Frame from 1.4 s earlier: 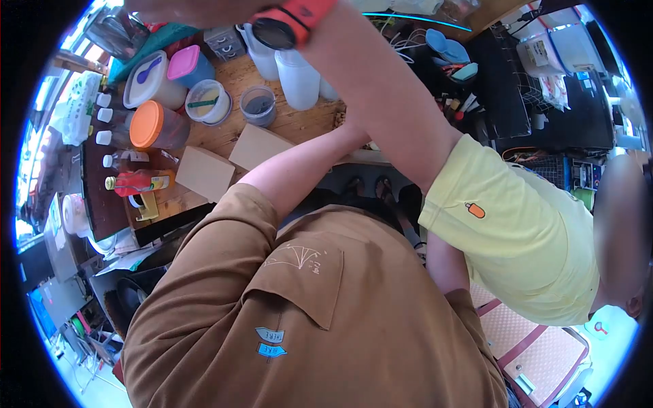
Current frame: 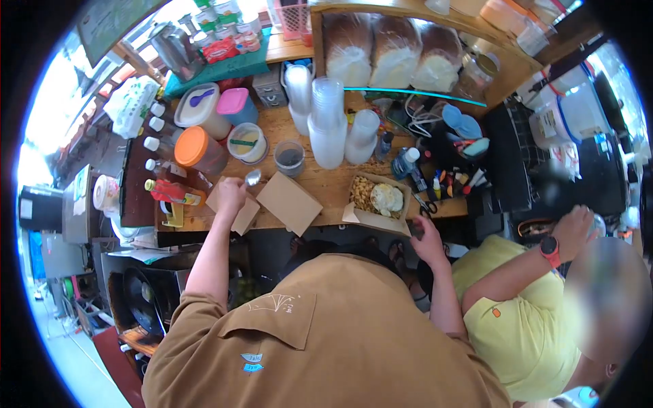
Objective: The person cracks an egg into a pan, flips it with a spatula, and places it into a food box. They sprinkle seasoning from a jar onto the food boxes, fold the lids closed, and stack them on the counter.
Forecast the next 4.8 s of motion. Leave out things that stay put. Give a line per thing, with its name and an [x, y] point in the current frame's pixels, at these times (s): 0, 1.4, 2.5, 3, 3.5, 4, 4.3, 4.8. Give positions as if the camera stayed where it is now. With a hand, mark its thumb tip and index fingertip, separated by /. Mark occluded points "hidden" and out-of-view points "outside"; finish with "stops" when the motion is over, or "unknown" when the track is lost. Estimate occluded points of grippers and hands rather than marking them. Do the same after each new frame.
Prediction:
brown cardboard food box: [379, 202] [380, 192] [385, 187] [384, 199] [379, 200] [386, 204] stops
metal spoon: [249, 182] [266, 177] stops
left hand: [246, 184]/[241, 184] [359, 203]/[363, 192] [365, 173]/[359, 171] [370, 170]/[361, 172] [378, 166]/[371, 158] outside outside outside
right hand: [413, 235]/[417, 217] [403, 206]/[399, 199] [403, 198]/[413, 193] [399, 197]/[393, 198] [400, 202]/[406, 207] [402, 216]/[409, 215] [412, 222]/[415, 225] [417, 225]/[418, 228]

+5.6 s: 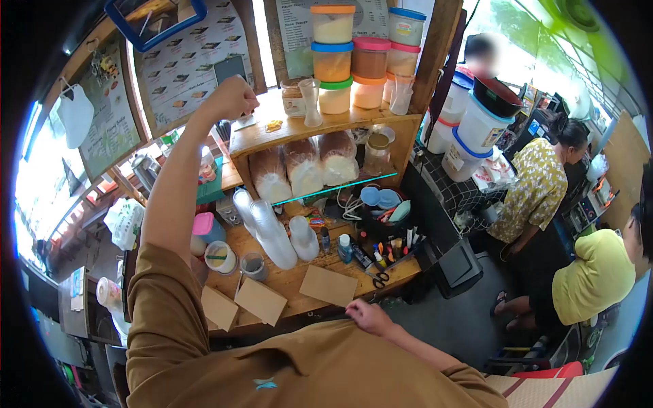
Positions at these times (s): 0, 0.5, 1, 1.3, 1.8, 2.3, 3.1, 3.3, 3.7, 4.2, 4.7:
brown cardboard food box: [329, 286] [329, 286] [317, 281] [320, 301] [328, 303] [330, 303] [329, 298] [327, 292] [317, 286] [319, 285] [323, 283]
yellow rubber band: hidden [333, 285] [323, 299] [319, 305] [312, 314] [327, 309] [331, 291] [323, 285] hidden hidden hidden
left hand: [255, 107]/[252, 109] [330, 280]/[330, 288] [301, 298]/[293, 301] [314, 320]/[295, 307] [324, 319]/[306, 312] [327, 322]/[312, 310] [337, 304]/[323, 296] [338, 303]/[335, 297] [315, 299]/[312, 292] [272, 127]/[269, 127] [272, 114]/[268, 116]
right hand: [349, 313]/[351, 309] [335, 285]/[334, 286] [328, 300]/[328, 289] [344, 307]/[331, 297] [349, 301]/[333, 299] [349, 299]/[334, 295] [340, 297]/[329, 286] [335, 295]/[329, 282] [327, 297]/[325, 282] [328, 299]/[327, 285] [353, 286]/[356, 279]

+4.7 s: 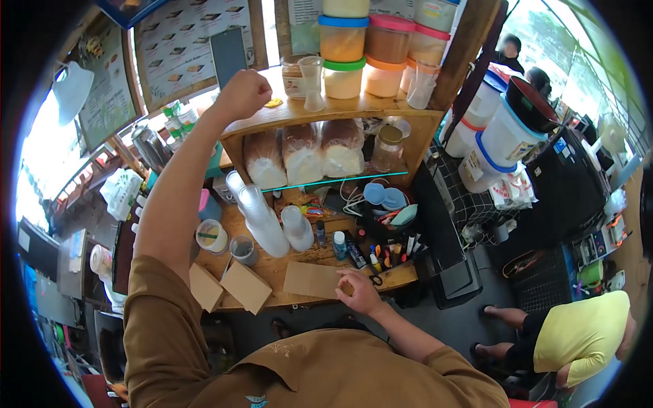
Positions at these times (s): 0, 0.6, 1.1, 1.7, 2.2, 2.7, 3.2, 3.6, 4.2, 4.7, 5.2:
brown cardboard food box: [246, 287] [246, 287] [246, 287] [246, 298] [256, 309] [258, 309] [241, 301] [244, 286] stops
yellow rubber band: hidden [297, 227] [245, 305] [250, 310] [253, 312] [264, 311] hidden hidden hidden hidden hidden
left hand: [267, 94]/[264, 95] [278, 217]/[281, 215] [229, 302]/[229, 314] [233, 320]/[221, 307] [246, 329]/[235, 311] [276, 326]/[264, 313] [265, 312]/[260, 304] [240, 310]/[237, 303] [272, 104]/[275, 101] [276, 102]/[277, 101] [264, 91]/[265, 89]
right hand: [338, 291]/[343, 284] [301, 236]/[294, 230] [257, 305]/[266, 301] [259, 309]/[245, 296] [268, 302]/[250, 301] [266, 301]/[248, 298] [253, 309]/[242, 291] [250, 306]/[246, 281] [282, 302]/[286, 297] [312, 279]/[316, 278] [306, 256]/[308, 256]

